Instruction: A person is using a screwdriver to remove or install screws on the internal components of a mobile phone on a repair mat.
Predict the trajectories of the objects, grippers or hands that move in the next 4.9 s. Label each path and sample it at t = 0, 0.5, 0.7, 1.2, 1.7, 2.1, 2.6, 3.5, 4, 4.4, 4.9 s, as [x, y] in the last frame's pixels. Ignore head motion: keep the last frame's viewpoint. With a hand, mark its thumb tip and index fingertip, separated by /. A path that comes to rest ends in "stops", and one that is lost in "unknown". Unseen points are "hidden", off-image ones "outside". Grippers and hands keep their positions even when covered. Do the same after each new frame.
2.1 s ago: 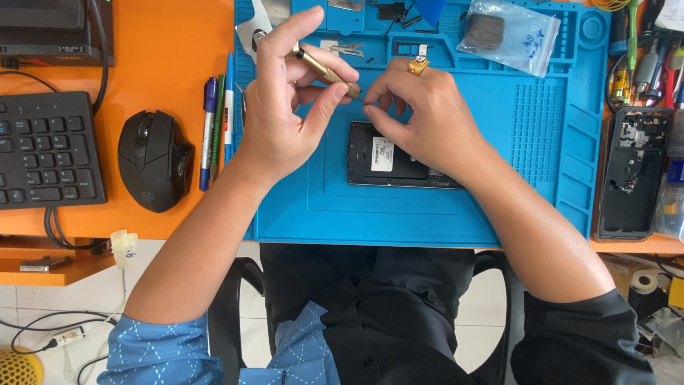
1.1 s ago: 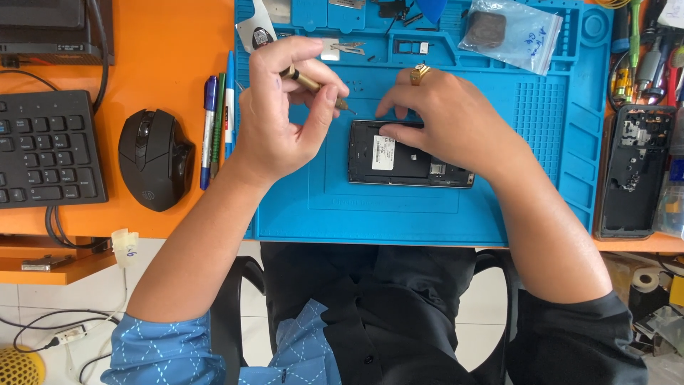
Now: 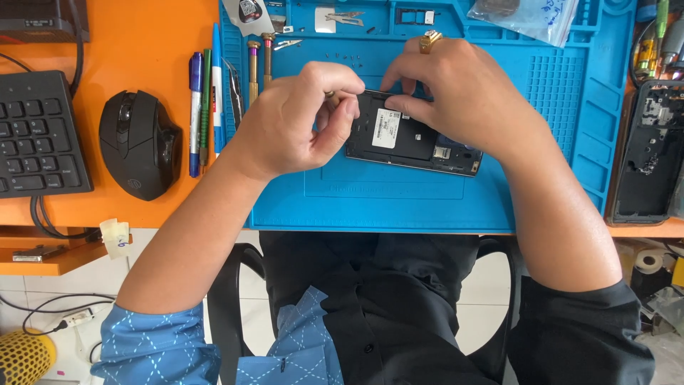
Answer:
gold precision screwdriver: [332, 98] [348, 101] [355, 103] [353, 97] [352, 98] [355, 102] [355, 101] [288, 24] [323, 51] [330, 58] [331, 58]
left hand: [355, 107]/[355, 90] [375, 115]/[393, 93] [373, 117]/[387, 93] [357, 96]/[388, 77] [360, 99]/[388, 81] [371, 118]/[387, 92] [365, 104]/[389, 88] [291, 9]/[292, 9] [311, 45]/[306, 13] [325, 52]/[317, 27] [326, 53]/[319, 28]
right hand: [391, 104]/[388, 88] [388, 97]/[391, 90] [386, 103]/[391, 92] [387, 104]/[396, 92] [385, 105]/[394, 90] [383, 102]/[390, 93] [379, 106]/[391, 92] [384, 108]/[382, 97] [363, 95]/[364, 65] [365, 89]/[372, 86] [368, 87]/[373, 86]

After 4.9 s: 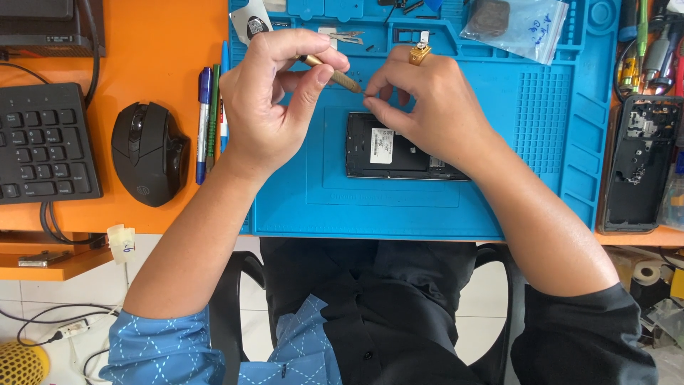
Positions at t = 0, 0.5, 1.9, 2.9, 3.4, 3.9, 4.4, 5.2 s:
gold precision screwdriver: [333, 74] [329, 81] hidden hidden hidden [343, 73] [298, 37] [312, 52]
left hand: [329, 69]/[323, 46] [336, 81]/[324, 48] [375, 116]/[379, 98] [381, 128]/[381, 113] [383, 134]/[382, 117] [361, 97]/[350, 34] [317, 38]/[297, 14] [328, 62]/[298, 5]
right hand: [367, 100]/[372, 99] [370, 120]/[369, 90] [369, 121]/[381, 110] [373, 114]/[388, 115] [374, 117]/[387, 113] [376, 123]/[378, 108] [375, 121]/[375, 108] [362, 110]/[359, 88]

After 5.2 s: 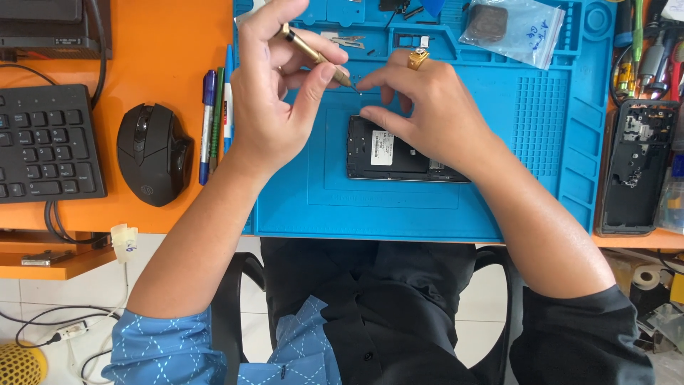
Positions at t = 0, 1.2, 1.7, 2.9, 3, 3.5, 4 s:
gold precision screwdriver: [315, 56] [330, 75] hidden hidden hidden hidden hidden
left hand: [330, 65]/[302, 10] [352, 86]/[328, 39] [366, 138]/[369, 134] [374, 156]/[368, 143] [371, 149]/[375, 145] [372, 157]/[368, 154] [374, 171]/[369, 157]
right hand: [363, 113]/[360, 91] [363, 107]/[371, 102] [377, 126]/[376, 114] [370, 127]/[377, 114] [371, 123]/[378, 114] [392, 123]/[379, 116] [396, 121]/[383, 119]

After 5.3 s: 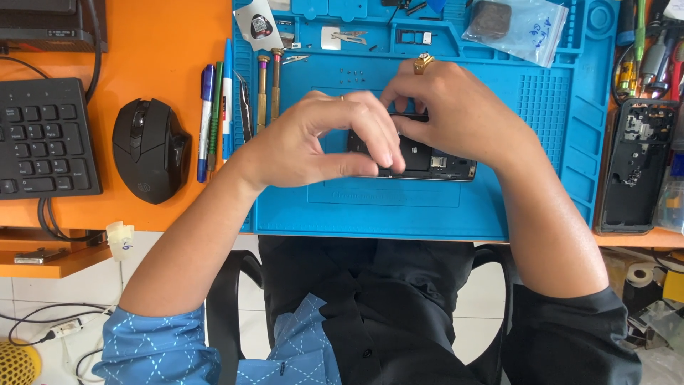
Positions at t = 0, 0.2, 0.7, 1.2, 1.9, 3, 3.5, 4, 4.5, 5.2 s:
gold precision screwdriver: hidden hidden hidden [366, 92] [310, 37] [328, 51] [332, 55] [333, 57] [337, 67] [358, 85]
left hand: [384, 174]/[388, 167] [379, 168]/[382, 161] [380, 182]/[386, 162] [373, 113]/[379, 47] [318, 33]/[305, 20] [338, 57]/[318, 21] [342, 63]/[319, 23] [343, 65]/[321, 24] [350, 76]/[325, 33] [367, 100]/[358, 58]
right hand: [390, 119]/[387, 117] [393, 117]/[383, 116] [390, 123]/[389, 115] [396, 117]/[390, 114] [382, 118]/[380, 111] [365, 99]/[375, 89] [364, 97]/[376, 90] [365, 100]/[377, 93] [376, 110]/[375, 81] [385, 113]/[383, 113]

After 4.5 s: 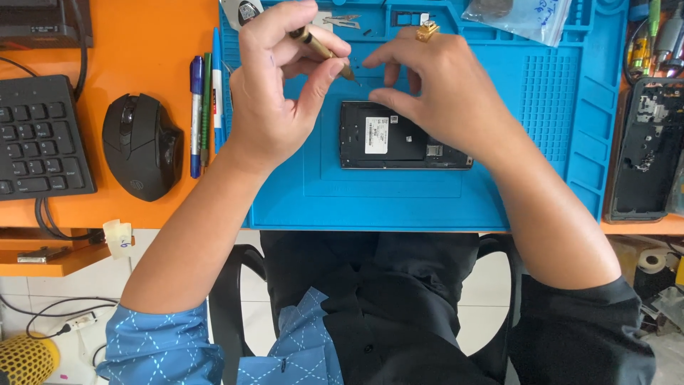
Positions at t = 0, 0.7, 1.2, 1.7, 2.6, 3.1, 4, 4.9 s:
gold precision screwdriver: [324, 52] [349, 72] [366, 79] [367, 75] [370, 82] [368, 84] [333, 65] [351, 79]
left hand: [339, 63]/[308, 16] [360, 88]/[346, 43] [374, 93]/[377, 59] [366, 78]/[374, 62] [376, 93]/[379, 68] [387, 97]/[378, 69] [339, 59]/[328, 40] [357, 73]/[350, 55]
right hand: [371, 98]/[369, 67] [381, 100]/[379, 101] [383, 100]/[380, 99] [382, 98]/[381, 97] [380, 97]/[395, 94] [377, 99]/[384, 95] [375, 101]/[377, 103] [379, 103]/[384, 98]

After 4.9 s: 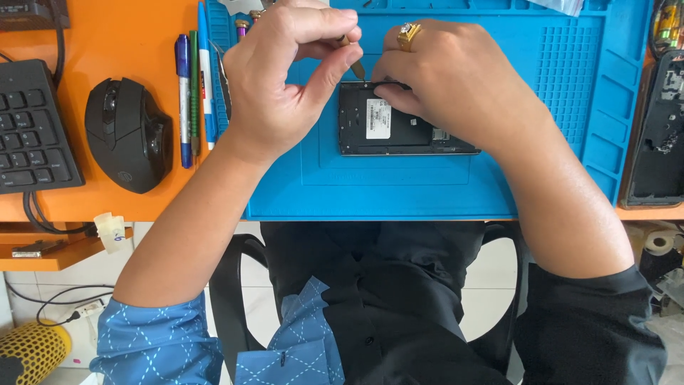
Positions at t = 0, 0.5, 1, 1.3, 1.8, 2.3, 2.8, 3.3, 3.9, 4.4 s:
gold precision screwdriver: [352, 56] [360, 62] [362, 61] [360, 52] [370, 49] [351, 34] [304, 11] [317, 5] [314, 9] [317, 13]
left hand: [357, 48]/[349, 27] [364, 58]/[362, 33] [364, 61]/[370, 33] [372, 63]/[364, 25] [365, 60]/[381, 20] [359, 50]/outside [301, 1]/outside [332, 6]/[324, 6] [338, 19]/outside [345, 25]/[328, 1]
right hand: [383, 83]/[388, 77] [381, 86]/[385, 75] [382, 86]/[384, 75] [383, 83]/[388, 71] [383, 85]/[381, 79] [383, 84]/[384, 77] [380, 84]/[384, 75] [380, 87]/[385, 75] [372, 56]/[374, 31] [367, 55]/[380, 49]

